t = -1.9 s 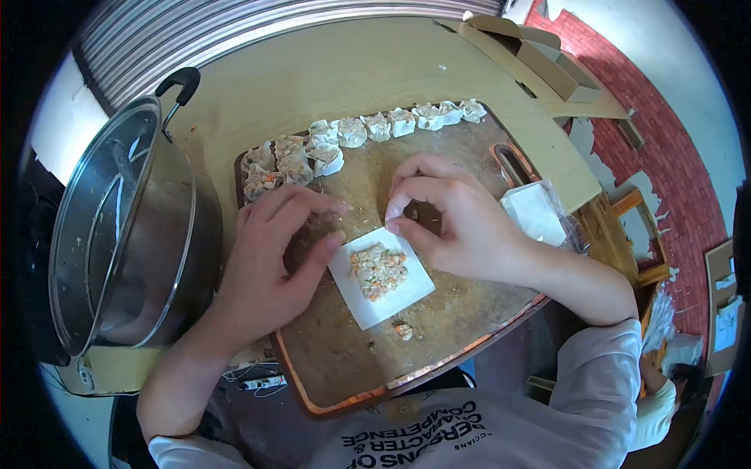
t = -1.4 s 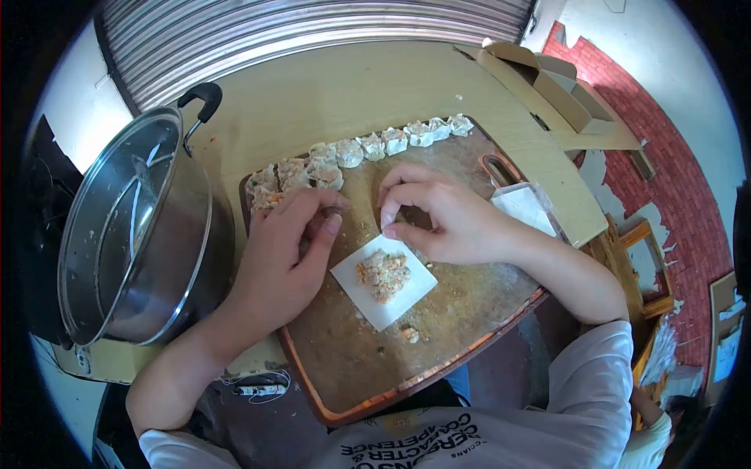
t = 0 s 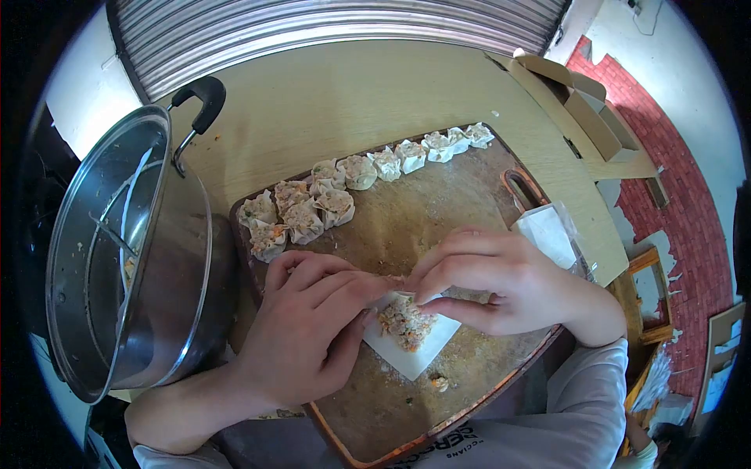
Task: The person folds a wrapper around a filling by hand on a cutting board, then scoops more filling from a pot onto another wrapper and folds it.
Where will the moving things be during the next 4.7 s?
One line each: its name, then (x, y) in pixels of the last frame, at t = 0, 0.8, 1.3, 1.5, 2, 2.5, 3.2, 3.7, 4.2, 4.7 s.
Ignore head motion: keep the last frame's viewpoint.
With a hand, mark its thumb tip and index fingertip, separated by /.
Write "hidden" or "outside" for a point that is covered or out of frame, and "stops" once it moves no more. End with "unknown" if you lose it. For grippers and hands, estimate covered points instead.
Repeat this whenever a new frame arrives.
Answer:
square dumpling wrapper with filling: (407, 327) (413, 333) (417, 331) (419, 330) (423, 330) (420, 332) (417, 336) (419, 332) (415, 328) (428, 327)
left hand: (352, 317)/(386, 287) (360, 320)/(389, 298) (367, 316)/(394, 306) (369, 319)/(396, 309) (369, 321)/(397, 313) (358, 324)/(405, 299) (366, 314)/(395, 290) (368, 314)/(393, 294) (399, 370)/(400, 361) (400, 360)/(400, 360)
right hand: (430, 310)/(424, 296) (434, 315)/(440, 306) (443, 315)/(443, 306) (445, 316)/(444, 309) (458, 314)/(440, 320) (468, 318)/(442, 326) (451, 391)/(463, 382) (442, 373)/(447, 375) (440, 355)/(441, 346) (457, 396)/(461, 381)

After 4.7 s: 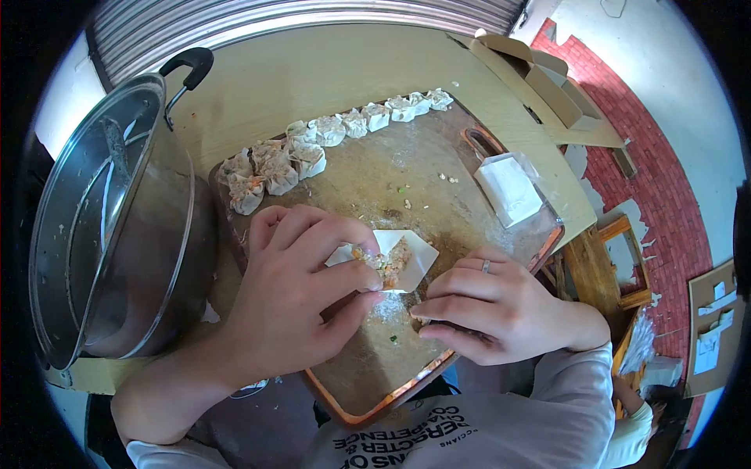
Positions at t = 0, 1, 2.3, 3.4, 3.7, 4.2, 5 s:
small lump of filling: (419, 321) (438, 165) stops
left hand: (366, 298)/(365, 293) (364, 299)/(364, 291) (350, 273)/(360, 251) (355, 311)/(392, 278) (369, 318)/(393, 267) (367, 309)/(388, 262) (355, 282)/(371, 256)
right hand: (428, 334)/(430, 316) (455, 253)/(459, 236) (398, 264)/(405, 244) (397, 247)/(398, 226) (453, 236)/(449, 218) (452, 253)/(447, 245) (417, 256)/(411, 249)

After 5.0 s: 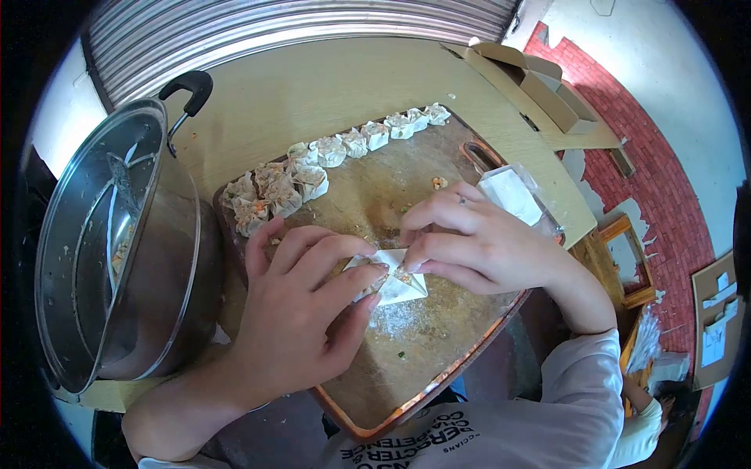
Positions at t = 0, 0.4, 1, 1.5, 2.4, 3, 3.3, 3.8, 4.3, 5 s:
left hand: (361, 302)/(375, 277) (356, 295)/(371, 270) (351, 290)/(362, 252) (325, 254)/(324, 210) (294, 236)/(283, 201) (327, 265)/(327, 231) (350, 289)/(333, 224) (354, 288)/(341, 235) (359, 278)/(343, 231) (379, 276)/(350, 224)
right hand: (420, 274)/(414, 268) (404, 278)/(401, 264) (393, 273)/(373, 236) (376, 247)/(365, 219) (352, 295)/(344, 282) (386, 282)/(375, 278) (392, 279)/(380, 276) (385, 262)/(379, 254) (389, 259)/(378, 252) (384, 257)/(376, 247)

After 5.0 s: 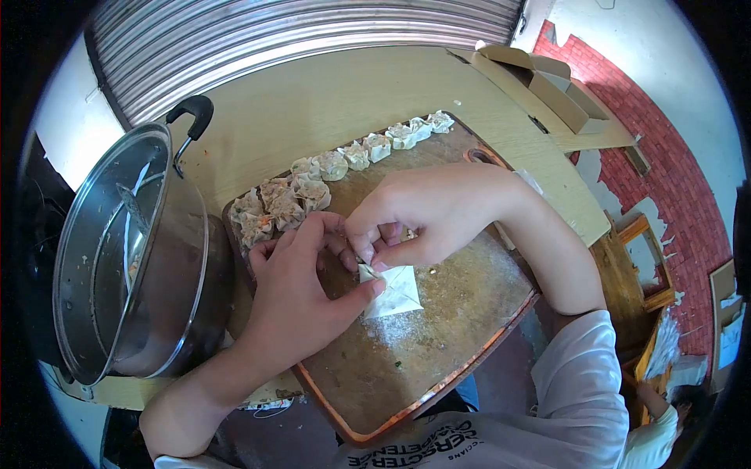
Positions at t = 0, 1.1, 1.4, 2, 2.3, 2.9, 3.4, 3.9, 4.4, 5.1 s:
left hand: (378, 287)/(350, 236) (360, 335)/(361, 297) (362, 326)/(365, 305) (387, 323)/(394, 309) (385, 317)/(403, 306) (383, 319)/(378, 292) (372, 329)/(361, 291) (349, 323)/(357, 311) (361, 318)/(376, 297) (368, 296)/(356, 287)
right hand: (381, 268)/(375, 259) (427, 307)/(405, 289) (428, 322)/(400, 288) (427, 326)/(392, 290) (430, 325)/(401, 289) (419, 304)/(395, 288) (417, 296)/(390, 287) (421, 297)/(390, 289) (415, 302)/(389, 291) (413, 301)/(386, 291)

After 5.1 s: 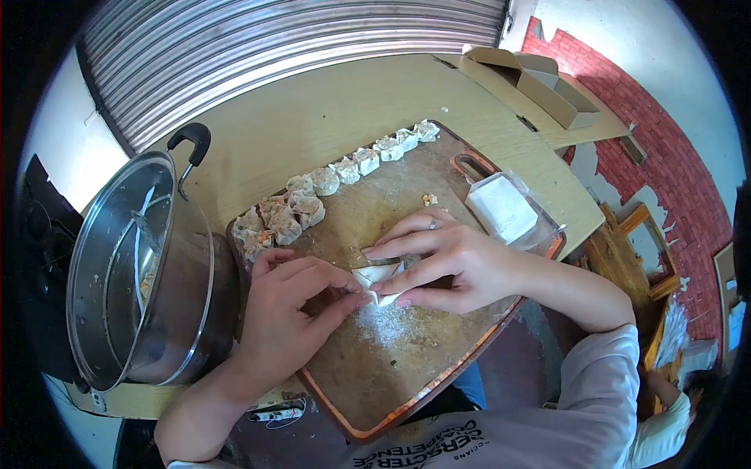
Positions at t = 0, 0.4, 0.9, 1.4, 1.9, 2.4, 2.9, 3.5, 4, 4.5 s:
left hand: (360, 301)/(348, 293) (361, 312)/(354, 295) (360, 308)/(358, 290) (359, 315)/(353, 291) (360, 315)/(353, 284) (362, 312)/(354, 273) (360, 309)/(357, 266) (364, 318)/(363, 279) (363, 313)/(361, 281) (364, 312)/(361, 278)
right hand: (404, 304)/(377, 296) (406, 307)/(382, 299) (406, 308)/(383, 301) (408, 305)/(384, 302) (409, 303)/(379, 297) (408, 307)/(386, 300) (406, 309)/(384, 301) (410, 306)/(390, 295) (409, 301)/(391, 291) (407, 296)/(386, 269)

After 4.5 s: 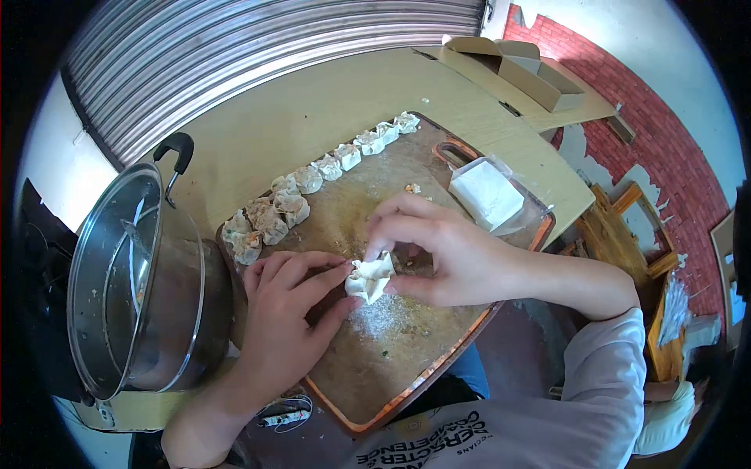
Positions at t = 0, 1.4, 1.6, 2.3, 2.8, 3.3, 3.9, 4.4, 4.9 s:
left hand: (352, 305)/(347, 271) (346, 306)/(373, 280) (346, 306)/(374, 283) (354, 301)/(364, 272) (354, 302)/(363, 284) (351, 306)/(341, 272) (350, 300)/(347, 291) (355, 309)/(348, 279) (352, 302)/(356, 283)
right hand: (394, 286)/(370, 260) (394, 286)/(389, 260) (395, 283)/(392, 259) (399, 281)/(388, 253) (394, 280)/(385, 266) (397, 291)/(375, 260) (388, 289)/(374, 282) (394, 297)/(362, 262) (385, 295)/(366, 270)

